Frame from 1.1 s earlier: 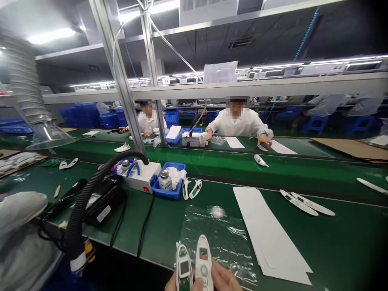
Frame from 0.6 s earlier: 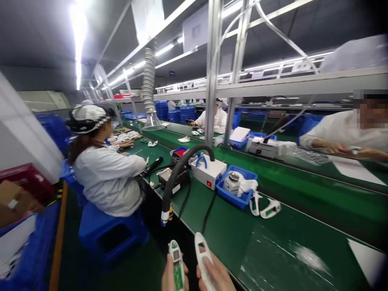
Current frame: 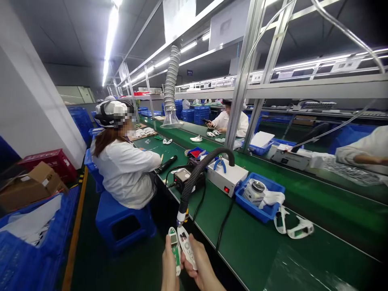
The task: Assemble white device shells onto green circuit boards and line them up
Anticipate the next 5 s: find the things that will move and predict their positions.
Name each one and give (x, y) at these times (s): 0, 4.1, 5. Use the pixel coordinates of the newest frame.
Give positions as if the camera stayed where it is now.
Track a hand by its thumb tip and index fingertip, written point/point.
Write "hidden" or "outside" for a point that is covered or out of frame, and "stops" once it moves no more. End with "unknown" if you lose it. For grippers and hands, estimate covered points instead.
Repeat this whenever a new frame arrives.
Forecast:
white device front shell with buttons: (187, 247) hidden outside
right hand: (188, 231)/(182, 249) outside unknown

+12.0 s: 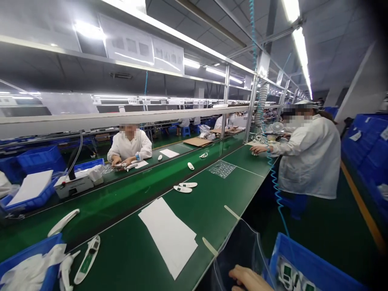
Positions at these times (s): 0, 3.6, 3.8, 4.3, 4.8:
clear plastic sheet of lenses: hidden (69, 93) (70, 89) (95, 85) outside

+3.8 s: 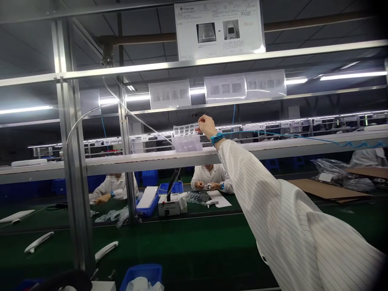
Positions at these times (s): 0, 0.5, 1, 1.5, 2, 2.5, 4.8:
clear plastic sheet of lenses: (187, 130) (229, 126) outside outside outside outside hidden
right hand: (198, 121)/(196, 122) (256, 78)/(254, 81) outside outside outside outside outside

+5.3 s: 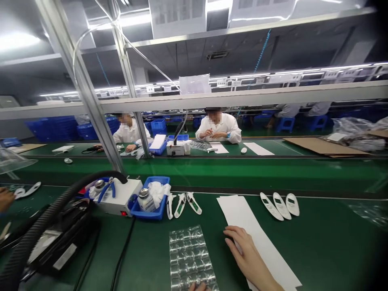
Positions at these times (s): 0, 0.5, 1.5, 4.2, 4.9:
clear plastic sheet of lenses: hidden (193, 257) (201, 241) (194, 273) (194, 273)
right hand: (228, 238)/(223, 235) (202, 235)/(203, 235) (209, 214)/(211, 215) (239, 256)/(236, 259) (237, 248)/(233, 252)

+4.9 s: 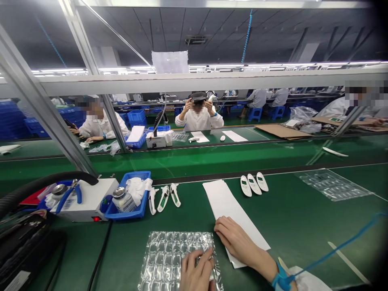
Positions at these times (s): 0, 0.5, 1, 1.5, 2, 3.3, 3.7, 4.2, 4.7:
left hand: (203, 282)/(213, 268) (204, 280)/(213, 268) (209, 278)/(216, 265) (210, 285)/(218, 262) (211, 244)/(210, 249) (205, 240)/(209, 245) stops

